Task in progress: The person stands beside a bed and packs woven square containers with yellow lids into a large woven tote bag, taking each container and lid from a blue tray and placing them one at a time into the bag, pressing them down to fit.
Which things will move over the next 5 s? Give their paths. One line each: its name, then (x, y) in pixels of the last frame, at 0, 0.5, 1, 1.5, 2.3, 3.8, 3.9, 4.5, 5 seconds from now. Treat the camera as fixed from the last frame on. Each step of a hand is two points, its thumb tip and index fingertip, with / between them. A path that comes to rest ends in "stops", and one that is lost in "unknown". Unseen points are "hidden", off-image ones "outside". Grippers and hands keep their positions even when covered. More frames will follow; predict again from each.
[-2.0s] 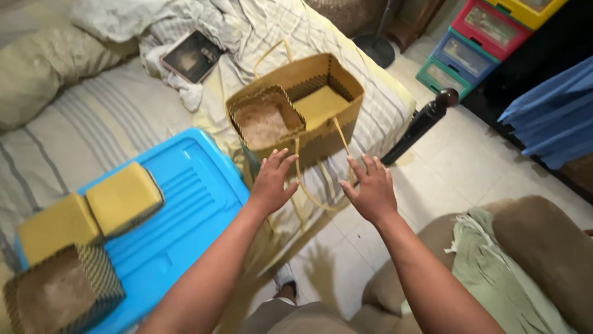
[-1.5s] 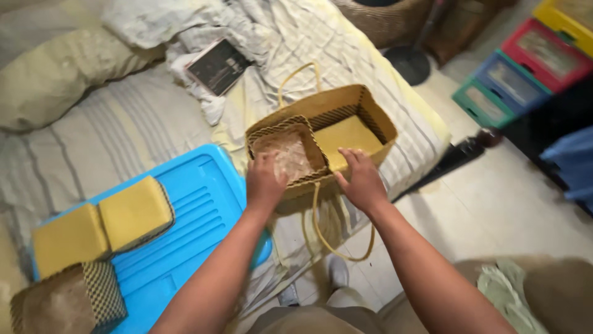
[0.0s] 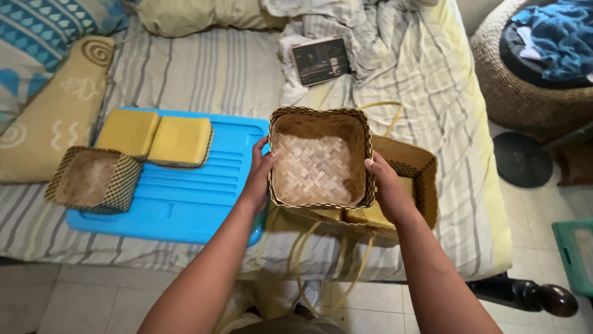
open woven basket with checkered sides: (321, 159) (209, 205) (165, 253) (177, 229) (160, 203) (132, 182) stops
left hand: (275, 154)/(271, 138) (158, 209)/(165, 189) (120, 255)/(132, 238) (143, 228)/(147, 224) (129, 220)/(132, 210) (126, 187)/(154, 197) (124, 173)/(157, 179) (147, 154)/(191, 154) (169, 147)/(209, 152)
right hand: (369, 160)/(360, 146) (249, 201)/(258, 182) (198, 244)/(211, 232) (208, 222)/(221, 215) (191, 200)/(200, 199) (131, 175)/(133, 161) (103, 178)/(110, 159) (139, 204)/(149, 168) (214, 198)/(222, 170)

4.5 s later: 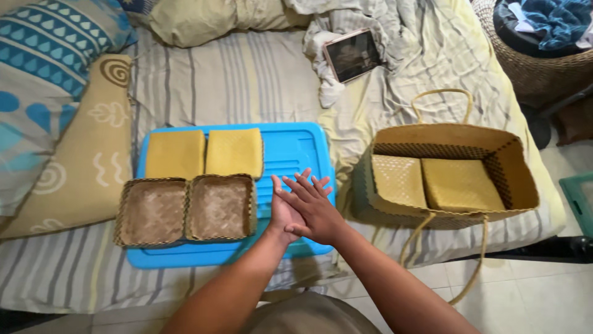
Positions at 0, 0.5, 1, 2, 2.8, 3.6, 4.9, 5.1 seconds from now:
yellow woven square lid: (398, 181) (398, 181) (398, 181) (382, 188) (384, 186) (398, 154) (295, 160) (294, 153)
left hand: (271, 175)/(311, 169) (297, 165)/(334, 164) (319, 142)/(350, 144) (378, 181)/(362, 180) (376, 176)/(354, 172) (359, 157)/(352, 140) (274, 181)/(259, 170) (278, 169)/(261, 163)
right hand: (284, 229)/(279, 190) (348, 210)/(352, 180) (460, 192)/(448, 179) (394, 190)/(403, 196) (410, 176)/(414, 177) (438, 157)/(438, 148) (321, 173)/(327, 160) (314, 163)/(320, 158)

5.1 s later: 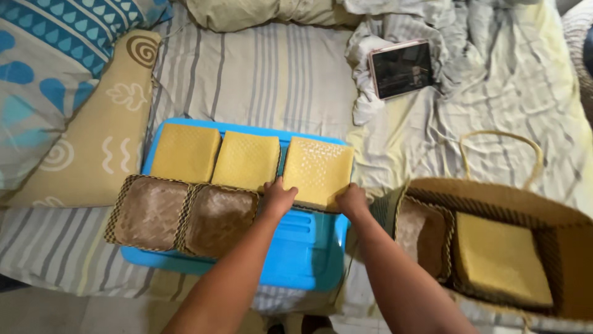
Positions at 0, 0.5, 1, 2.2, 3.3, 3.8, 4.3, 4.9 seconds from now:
yellow woven square lid: (500, 260) (500, 260) (500, 260) (500, 260) (500, 260) (500, 260) (500, 260) (477, 256)
left hand: (296, 189)/(279, 176) (298, 189)/(276, 175) (291, 185)/(298, 175) (301, 222)/(334, 218) (430, 296)/(440, 262) (440, 296)/(423, 289) (463, 257)/(447, 245) (453, 239)/(431, 232)
right hand: (337, 189)/(345, 184) (323, 188)/(337, 176) (291, 201)/(297, 177) outside/(509, 306) (484, 323)/(503, 293) (468, 300)/(470, 287) (494, 251)/(506, 241) (487, 251)/(501, 247)

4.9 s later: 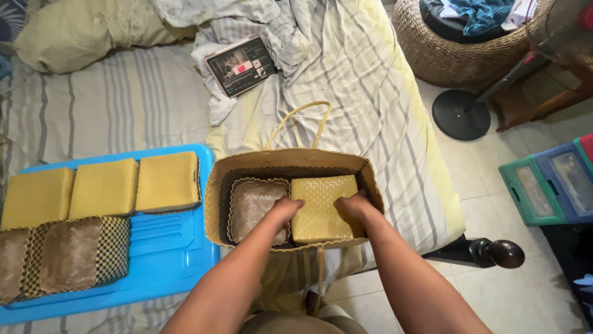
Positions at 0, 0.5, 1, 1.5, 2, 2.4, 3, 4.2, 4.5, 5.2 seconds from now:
yellow woven square lid: (325, 208) (315, 198) (278, 200) (222, 211) (180, 252) (139, 279) (162, 286) (169, 246) (168, 248) (151, 249)
left hand: (308, 199)/(297, 200) (287, 188)/(279, 185) (243, 194)/(238, 184) (181, 210)/(175, 207) (135, 265)/(140, 255) (102, 289)/(104, 276) (135, 297)/(130, 279) (158, 268)/(146, 247) (161, 281)/(150, 257) (153, 237)/(170, 226)
right hand: (336, 200)/(353, 193) (339, 193)/(358, 175) (323, 197)/(324, 181) (270, 205)/(275, 185) (229, 221)/(225, 211) (186, 257)/(190, 242) (207, 277)/(212, 258) (195, 247)/(203, 224) (190, 268)/(200, 242) (145, 252)/(146, 226)

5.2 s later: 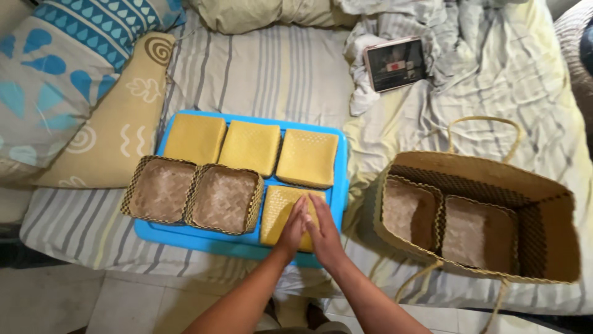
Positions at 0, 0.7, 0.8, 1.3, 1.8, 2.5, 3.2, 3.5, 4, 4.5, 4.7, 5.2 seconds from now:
open woven basket with checkered sides: (411, 212) (411, 212) (411, 212) (411, 212) (401, 217) (438, 203) (398, 166) (321, 173) (303, 227) (303, 245) (299, 227) (298, 217)
left hand: (303, 208)/(310, 202) (331, 171)/(375, 182) (351, 173)/(388, 188) (416, 202)/(393, 179) (373, 214)/(359, 193) (397, 192)/(384, 173) (339, 156)/(340, 130) (274, 172)/(279, 154) (264, 228)/(268, 213) (271, 246)/(268, 230) (269, 227)/(266, 210) (265, 228)/(270, 205)
right hand: (307, 220)/(311, 197) (334, 216)/(342, 183) (354, 217)/(364, 184) (432, 211)/(440, 205) (417, 227)/(421, 227) (478, 212)/(460, 212) (457, 194)/(459, 174) (369, 196)/(372, 169) (344, 237)/(341, 221) (340, 253)/(337, 237) (335, 236)/(333, 219) (325, 227)/(324, 213)

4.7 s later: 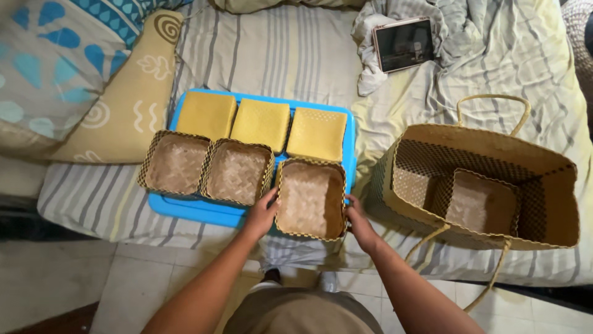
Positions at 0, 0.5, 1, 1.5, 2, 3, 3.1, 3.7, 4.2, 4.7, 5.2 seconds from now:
open woven basket with checkered sides: (484, 203) (484, 203) (484, 203) (484, 203) (484, 203) (484, 203) (480, 214) (458, 212) (486, 190) (519, 198) (475, 202)
left hand: (282, 199)/(279, 185) (277, 202)/(282, 180) (283, 205)/(280, 182) (340, 180)/(352, 167) (430, 201)/(476, 235) (460, 181)/(446, 191) (466, 187)/(444, 187) (433, 209)/(430, 210) (450, 166)/(439, 167) (452, 171)/(452, 162) (400, 190)/(391, 175)
right hand: (346, 208)/(343, 194) (336, 200)/(335, 188) (340, 206)/(345, 189) (322, 189)/(344, 161) (431, 262)/(453, 225) (498, 201)/(506, 202) (493, 209)/(499, 213) (472, 216)/(476, 218) (520, 208)/(512, 213) (590, 231)/(567, 210) (550, 220)/(522, 197)

